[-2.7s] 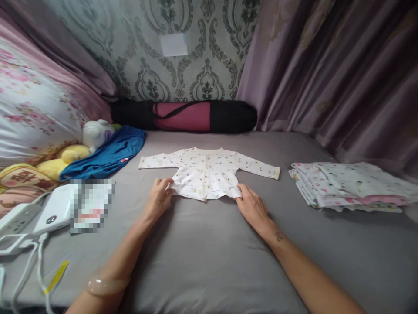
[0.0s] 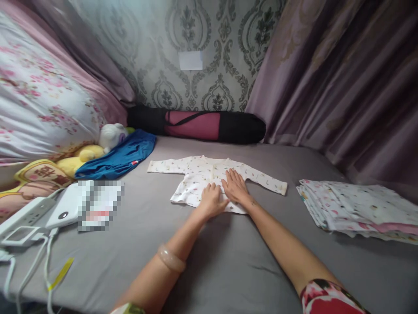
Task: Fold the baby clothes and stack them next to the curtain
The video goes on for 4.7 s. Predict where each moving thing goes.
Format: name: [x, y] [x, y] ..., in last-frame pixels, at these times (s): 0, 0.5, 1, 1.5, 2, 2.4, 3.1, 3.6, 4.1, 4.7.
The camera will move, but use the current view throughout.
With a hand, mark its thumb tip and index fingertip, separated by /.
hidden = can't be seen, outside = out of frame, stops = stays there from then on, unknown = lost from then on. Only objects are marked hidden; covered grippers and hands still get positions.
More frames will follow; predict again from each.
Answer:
left hand: [226, 196]/[219, 185] [179, 186]/[179, 190] [182, 190]/[180, 192] [179, 193]/[177, 193] [175, 196]/[174, 198] [185, 190]/[183, 188] [207, 211]/[204, 206] [207, 204]/[206, 207] [210, 206]/[210, 211] [214, 199]/[211, 185]
right hand: [223, 180]/[227, 171] [191, 171]/[189, 172] [181, 169]/[179, 169] [179, 167]/[177, 168] [179, 190]/[183, 177] [194, 218]/[185, 213] [213, 209]/[210, 203] [218, 191]/[216, 193] [214, 199]/[209, 202] [221, 193]/[221, 182]

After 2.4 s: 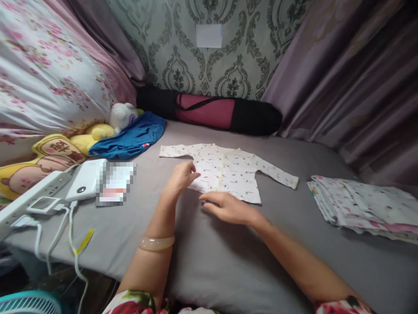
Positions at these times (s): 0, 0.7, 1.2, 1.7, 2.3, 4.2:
left hand: [198, 176]/[196, 175] [218, 199]/[216, 193] [220, 192]/[218, 195] [223, 194]/[222, 198] [226, 187]/[223, 174] [247, 163]/[249, 161]
right hand: [208, 203]/[199, 198] [225, 197]/[222, 191] [231, 180]/[228, 183] [227, 188]/[221, 190] [233, 183]/[233, 172] [290, 172]/[289, 171]

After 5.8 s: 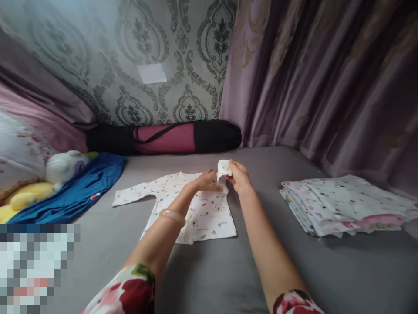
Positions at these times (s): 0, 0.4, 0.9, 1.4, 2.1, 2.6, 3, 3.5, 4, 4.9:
white patterned baby shirt: [194, 206] [191, 207] [191, 206] [192, 206] [190, 205] [190, 205] [190, 205] [190, 205] [192, 204] [184, 206]
right hand: [229, 161]/[227, 164] [208, 166]/[204, 168] [236, 167]/[230, 167] [212, 182]/[215, 173] [210, 183]/[217, 174] [194, 189]/[197, 180] [182, 189]/[187, 178] [174, 188]/[179, 183] [161, 188]/[163, 183] [164, 181]/[165, 180]

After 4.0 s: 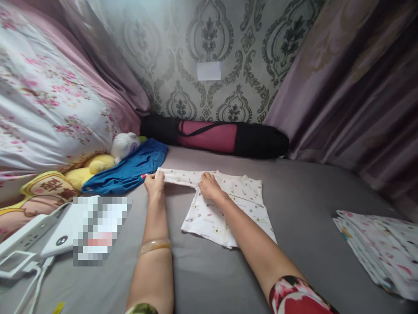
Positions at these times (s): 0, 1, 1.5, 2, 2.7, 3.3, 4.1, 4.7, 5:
left hand: [164, 173]/[162, 173] [190, 156]/[188, 157] [217, 169]/[218, 175] [205, 192]/[210, 177] [213, 187]/[216, 174] [221, 185]/[217, 179] [216, 185]/[210, 174] [230, 188]/[228, 178] [225, 185]/[223, 176]
right hand: [199, 183]/[200, 179] [206, 178]/[205, 176] [240, 174]/[227, 181] [238, 181]/[234, 182] [240, 185]/[237, 181] [224, 189]/[223, 181] [243, 185]/[252, 179] [232, 186]/[232, 178] [232, 186]/[232, 178]

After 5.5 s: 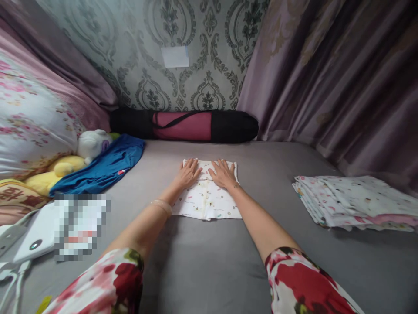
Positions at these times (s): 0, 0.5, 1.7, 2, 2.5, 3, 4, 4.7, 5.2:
white patterned baby shirt: [208, 189] [208, 189] [208, 189] [208, 181] [209, 173] stops
left hand: [200, 169]/[198, 160] [176, 190]/[171, 185] [175, 198]/[180, 196] [181, 181]/[183, 181] [186, 165]/[188, 165] [185, 162]/[188, 162] [184, 161]/[181, 164] [206, 172]/[206, 167] [204, 170]/[205, 163]
right hand: [210, 169]/[212, 161] [240, 193]/[241, 185] [239, 199]/[235, 197] [238, 184]/[235, 182] [233, 168]/[232, 166] [233, 165]/[232, 164] [236, 164]/[237, 162] [214, 162]/[213, 162] [207, 169]/[206, 161]

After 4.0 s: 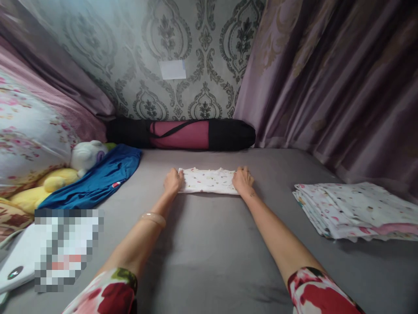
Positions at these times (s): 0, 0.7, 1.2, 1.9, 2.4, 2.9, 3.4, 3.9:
white patterned baby shirt: [208, 181] [207, 180] [207, 180] [207, 180] [208, 182] [210, 185] [215, 215] [216, 216]
left hand: [182, 171]/[178, 174] [205, 182]/[204, 177] [202, 180]/[203, 173] [198, 182]/[199, 174] [181, 180]/[176, 183] [186, 183]/[185, 183] [185, 209]/[180, 200] [197, 216]/[196, 202]
right hand: [234, 173]/[235, 171] [212, 171]/[211, 171] [206, 179]/[204, 171] [209, 181]/[208, 172] [237, 178]/[239, 185] [227, 187]/[233, 192] [252, 208]/[254, 206] [229, 215]/[226, 198]

